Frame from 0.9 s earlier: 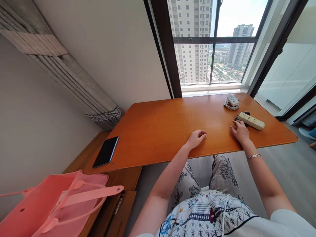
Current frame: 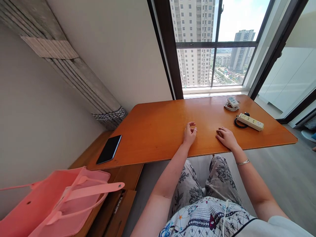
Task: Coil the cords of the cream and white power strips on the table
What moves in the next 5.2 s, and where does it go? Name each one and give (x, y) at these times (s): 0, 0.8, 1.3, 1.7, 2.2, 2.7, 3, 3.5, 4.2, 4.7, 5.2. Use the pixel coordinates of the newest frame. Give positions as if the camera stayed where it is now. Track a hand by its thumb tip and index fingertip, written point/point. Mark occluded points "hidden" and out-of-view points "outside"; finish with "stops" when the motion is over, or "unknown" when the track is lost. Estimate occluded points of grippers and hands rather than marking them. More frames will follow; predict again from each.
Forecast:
left hand: (195, 128)/(194, 124) (195, 128)/(195, 125) (197, 130)/(198, 127) (198, 130)/(199, 129) (199, 131)/(201, 131) (200, 132)/(201, 132) (200, 133)/(202, 133) (201, 134)/(203, 134) (200, 137)/(202, 135) stops

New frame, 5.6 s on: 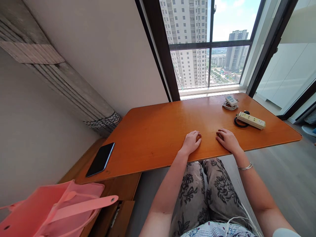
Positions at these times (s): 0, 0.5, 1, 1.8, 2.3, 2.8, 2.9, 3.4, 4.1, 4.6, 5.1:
cream power strip with black cord: (251, 120) (251, 120) (251, 120) (210, 124) (218, 124) (236, 123) (240, 123) (244, 123) (234, 126) (248, 128) (254, 125)
left hand: (200, 139)/(201, 137) (200, 139)/(201, 137) (200, 139)/(202, 137) (198, 133)/(199, 131) (195, 132)/(189, 123) (198, 134)/(200, 127) (199, 133)/(202, 126) (183, 127)/(184, 129) (168, 129)/(158, 119) (162, 132)/(161, 126) (163, 135)/(166, 131)
right hand: (216, 136)/(216, 134) (221, 133)/(219, 128) (251, 126)/(256, 119) (212, 129)/(212, 124) (220, 133)/(218, 125) (236, 131)/(237, 125) (240, 129)/(239, 126) (243, 128)/(241, 124) (235, 133)/(236, 126) (252, 132)/(251, 122) (262, 127)/(259, 119)

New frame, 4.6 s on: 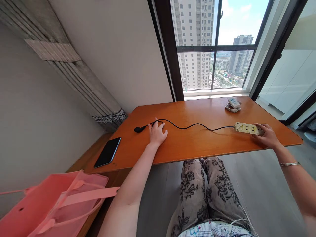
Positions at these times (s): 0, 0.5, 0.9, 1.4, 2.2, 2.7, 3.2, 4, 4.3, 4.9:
cream power strip with black cord: (249, 129) (256, 127) (255, 126) (257, 126) (260, 126) (259, 125) (261, 125) stops
left hand: (166, 129)/(165, 124) (166, 133)/(170, 128) (161, 134)/(167, 126) (166, 132)/(167, 133) (156, 131)/(158, 131) (176, 125)/(178, 123) (177, 127)/(177, 131) (220, 148)/(223, 142) (255, 174)/(258, 170) (260, 181)/(257, 168)
right hand: (253, 134)/(253, 125) (263, 130)/(260, 121) (256, 130)/(255, 121) (233, 130)/(231, 126) (239, 129)/(236, 127) (238, 129)/(235, 128) (241, 129)/(238, 128) (233, 119)/(231, 118) (224, 117)/(225, 119) (224, 118)/(225, 120)

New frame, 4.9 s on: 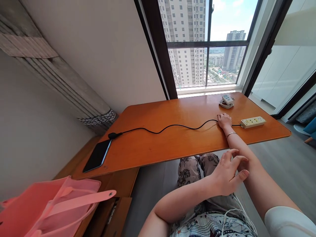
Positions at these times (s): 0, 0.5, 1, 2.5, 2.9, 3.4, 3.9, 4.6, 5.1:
white power strip with white cord: (228, 99) (228, 99) (228, 99) (213, 118) (211, 124) (218, 125) (221, 124) (223, 128) (221, 133)
left hand: (251, 174)/(249, 161) (257, 184)/(253, 168) (257, 186)/(257, 176) (206, 129)/(201, 120) (200, 125)/(195, 120) (194, 120)/(186, 113) (206, 131)/(206, 131) (203, 142)/(208, 139) (199, 134)/(195, 131)
right hand: (218, 114)/(219, 117) (218, 115)/(219, 117) (218, 115)/(219, 117) (207, 114)/(207, 116) (211, 128)/(205, 116) (215, 129)/(216, 119) (216, 130)/(220, 119) (220, 132)/(221, 126) (219, 136)/(217, 129)

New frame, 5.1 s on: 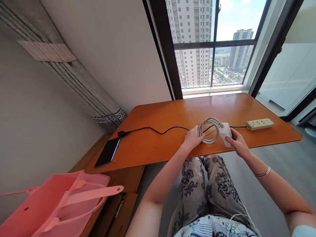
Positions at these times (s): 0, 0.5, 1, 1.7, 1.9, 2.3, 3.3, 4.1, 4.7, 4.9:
white power strip with white cord: (226, 134) (217, 143) (220, 141) (275, 124) (302, 127) (294, 127) (272, 123) (269, 133) (264, 131) (264, 131)
left hand: (204, 135)/(200, 132) (201, 137)/(200, 128) (205, 136)/(200, 126) (132, 115)/(139, 118) (95, 122)/(108, 123) (135, 119)/(131, 119) (178, 106)/(180, 111) (140, 118)/(140, 117) (181, 134)/(178, 138) (173, 133)/(173, 133)
right hand: (224, 137)/(222, 130) (214, 148)/(210, 137) (217, 142)/(213, 140) (272, 120)/(273, 124) (304, 120)/(309, 128) (286, 126)/(294, 127) (266, 125)/(270, 118) (270, 136)/(265, 127) (266, 134)/(259, 126) (265, 133)/(259, 126)

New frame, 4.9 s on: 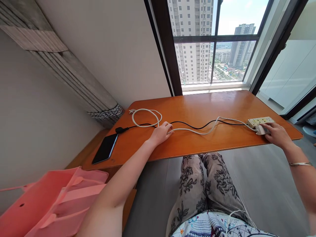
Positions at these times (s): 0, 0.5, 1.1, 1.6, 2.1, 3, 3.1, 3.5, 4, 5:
cream power strip with black cord: (261, 121) (261, 121) (261, 121) (261, 121) (261, 121) (262, 124) (263, 124) (244, 127) (225, 129) (206, 126)
white power strip with white cord: (264, 130) (265, 130) (270, 128) (266, 129) (270, 129) (268, 130) (269, 131) (253, 134) (233, 137) (203, 138)
left hand: (173, 130)/(172, 130) (151, 129)/(153, 128) (166, 129)/(166, 131) (156, 128)/(156, 131) (173, 133)/(174, 120) (170, 116)/(173, 112) (173, 112)/(175, 107) (182, 97)/(181, 90) (201, 117)/(198, 116) (196, 119)/(194, 125)
right hand: (265, 132)/(259, 124) (267, 133)/(261, 123) (252, 131)/(248, 127) (250, 131)/(249, 124) (250, 130)/(248, 122) (191, 126)/(188, 114) (191, 118)/(187, 108) (199, 58)/(204, 78) outside outside/(260, 6)

